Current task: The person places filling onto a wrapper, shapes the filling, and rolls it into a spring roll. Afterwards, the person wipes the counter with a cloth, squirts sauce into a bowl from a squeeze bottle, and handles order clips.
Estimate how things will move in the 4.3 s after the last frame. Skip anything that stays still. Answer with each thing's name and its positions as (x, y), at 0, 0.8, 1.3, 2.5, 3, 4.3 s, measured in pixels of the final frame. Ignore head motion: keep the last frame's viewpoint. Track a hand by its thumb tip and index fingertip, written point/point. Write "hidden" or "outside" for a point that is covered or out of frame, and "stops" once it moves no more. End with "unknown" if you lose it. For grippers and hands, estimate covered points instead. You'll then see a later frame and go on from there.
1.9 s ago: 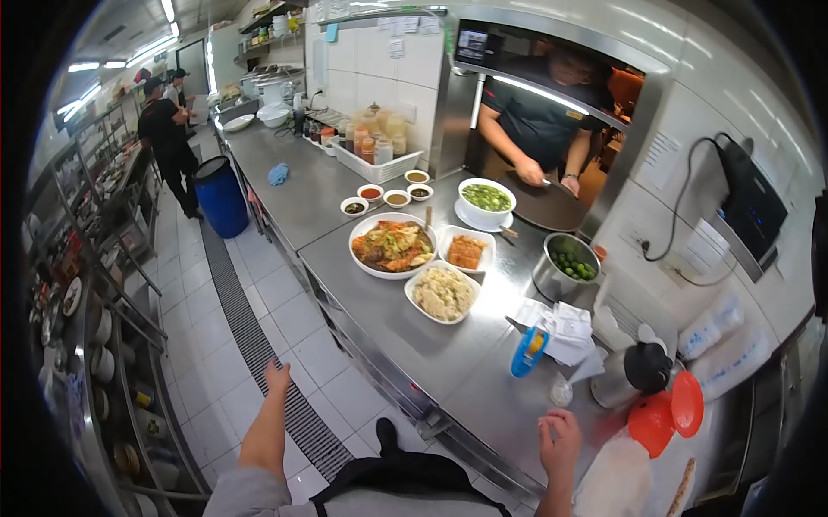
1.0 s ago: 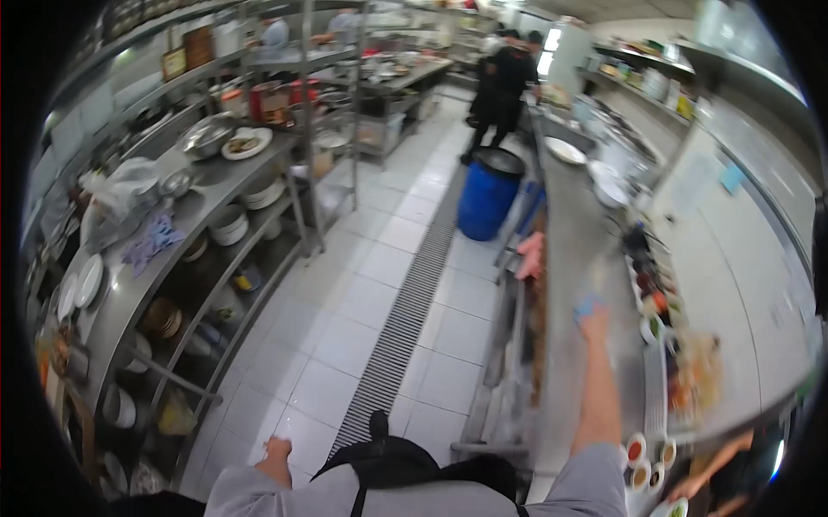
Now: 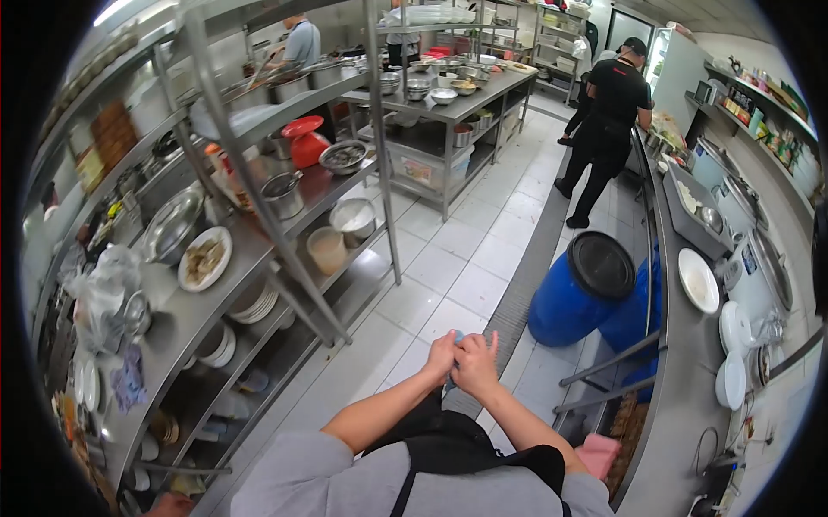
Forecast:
blue cloth: (458, 340) (547, 155) (514, 116) (499, 106) (521, 118) (565, 225)
left hand: (454, 328)/(466, 336) (547, 143)/(546, 149) (512, 109)/(515, 112) (495, 115)/(489, 116) (510, 122)/(508, 122) (586, 219)/(564, 225)
right hand: (455, 360)/(454, 346) (549, 154)/(548, 150) (516, 116)/(514, 114) (509, 91)/(509, 94) (521, 108)/(519, 107) (449, 231)/(444, 243)

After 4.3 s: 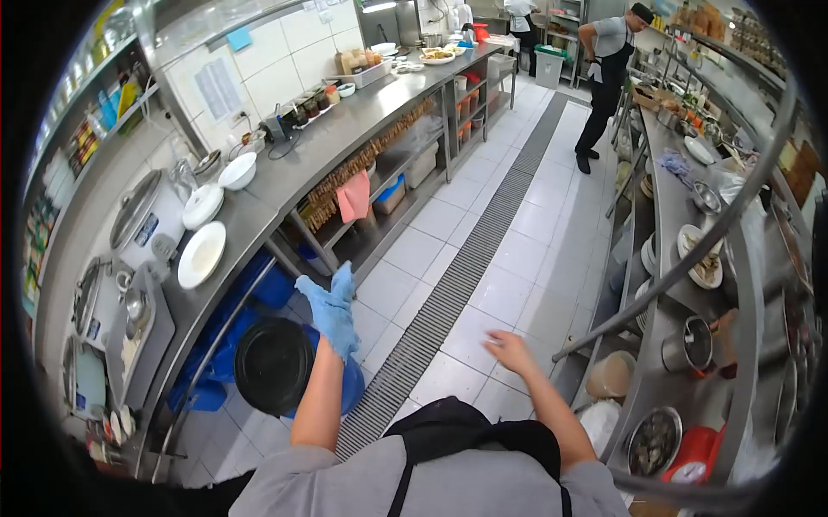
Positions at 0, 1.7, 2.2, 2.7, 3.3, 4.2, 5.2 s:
blue cloth: (331, 310) (447, 58) (470, 46) (473, 44) (473, 45) (472, 47) (449, 49)
white paper order ticket: hidden hidden hidden hidden outside (452, 39) (455, 42)
left hand: (310, 280)/(345, 276) (430, 76)/(425, 79) (469, 61)/(465, 62) (478, 52)/(475, 54) (474, 53)/(471, 55) (474, 52)/(471, 54) (437, 69)/(435, 70)
right hand: (484, 345)/(488, 335) (557, 126)/(559, 129) (484, 53)/(485, 55) outside outside (451, 37)/(451, 38) (458, 31)/(454, 27)

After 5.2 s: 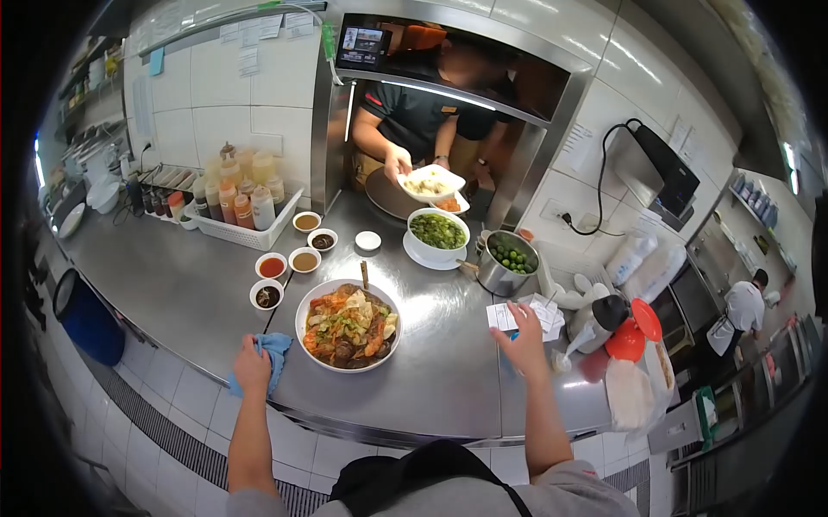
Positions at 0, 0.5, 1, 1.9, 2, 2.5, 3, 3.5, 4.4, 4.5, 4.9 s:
blue cloth: (265, 358) (233, 381) (233, 381) (264, 347) (262, 347) (258, 346) (256, 344) (260, 342) (248, 347) stops
left hand: (262, 346)/(253, 342) (226, 284)/(266, 256) (307, 317)/(347, 276) (258, 332)/(252, 339) stops
right hand: (497, 327)/(515, 300) (394, 248)/(430, 144) (328, 360)/(325, 215) (470, 339)/(477, 333) stops

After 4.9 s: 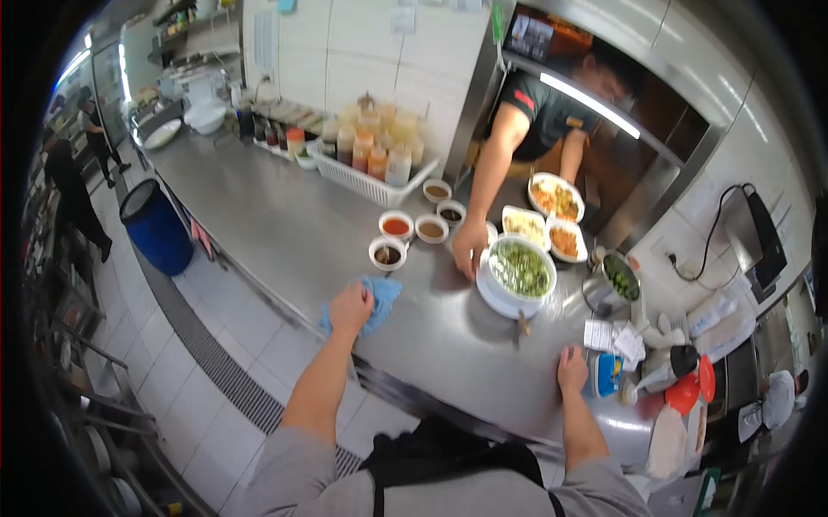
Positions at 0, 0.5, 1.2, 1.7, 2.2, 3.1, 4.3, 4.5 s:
blue cloth: (370, 302) (375, 302) (391, 306) (541, 395) (612, 425) (605, 424) stops
round spring roll wrapper: hidden hidden hidden hidden (716, 441) (712, 434) (705, 428) (700, 427)
left hand: (368, 289)/(360, 293) (371, 289)/(362, 295) (402, 302)/(395, 291) (549, 407)/(551, 399) (619, 429)/(625, 418) (709, 446)/(702, 441) (702, 444)/(700, 441) (699, 445)/(698, 444)
right hand: (566, 347)/(573, 345) (567, 347)/(572, 344) (567, 348)/(572, 347) (563, 430)/(571, 422) outside outside (712, 431)/(715, 426) (703, 436)/(704, 434)

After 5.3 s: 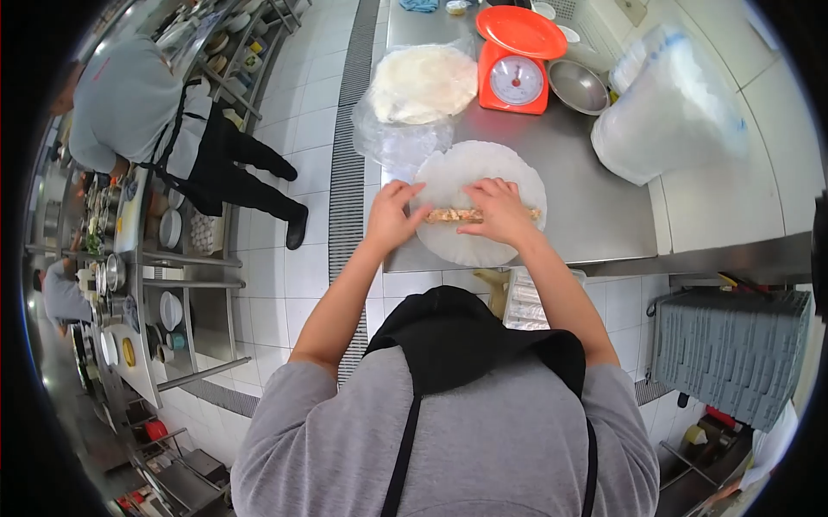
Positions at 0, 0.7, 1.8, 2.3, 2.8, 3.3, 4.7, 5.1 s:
strip of orange filling: (471, 215) (471, 213) (493, 215) (496, 213) (473, 215) (479, 213) (457, 202) (463, 202)
left hand: (427, 206)/(424, 191) (403, 202)/(402, 199) (488, 224)/(485, 210) (461, 223)/(460, 203) (439, 228)/(437, 204) (448, 221)/(449, 214) (426, 210)/(428, 189) (438, 210)/(439, 193)
right hand: (467, 220)/(465, 198) (513, 223)/(515, 210) (501, 224)/(502, 210) (529, 225)/(528, 203) (505, 225)/(504, 203) (506, 233)/(508, 225) (498, 212)/(498, 196) (500, 212)/(498, 198)

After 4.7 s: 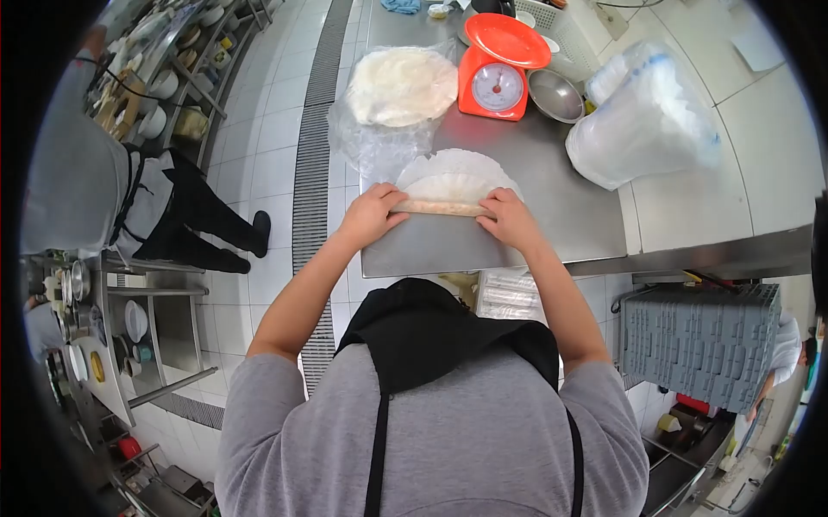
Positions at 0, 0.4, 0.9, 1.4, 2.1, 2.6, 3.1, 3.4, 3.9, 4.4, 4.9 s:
round spring roll wrapper: (454, 185) (459, 185) (462, 186) (456, 183) (459, 181) (455, 195) (458, 197) (452, 195) (456, 198) (451, 200) (446, 199)
strip of orange filling: (441, 207) (448, 208) (461, 209) hidden hidden hidden hidden hidden hidden hidden hidden
left hand: (407, 214)/(409, 193) (419, 214)/(420, 197) (423, 215)/(425, 196) (446, 214)/(452, 194) (451, 204)/(458, 187) (452, 220)/(458, 201) (448, 213)/(452, 194) (412, 212)/(416, 184) (443, 231)/(447, 199) (442, 227)/(444, 199) (443, 224)/(449, 202)
right hand: (478, 216)/(478, 201) (480, 216)/(478, 202) (498, 221)/(500, 206) (462, 210)/(458, 190) (470, 205)/(469, 185) (468, 216)/(464, 199) (474, 218)/(475, 197) (482, 188)/(496, 158) (523, 90)/(546, 92) (493, 233)/(470, 187) (507, 235)/(470, 193)

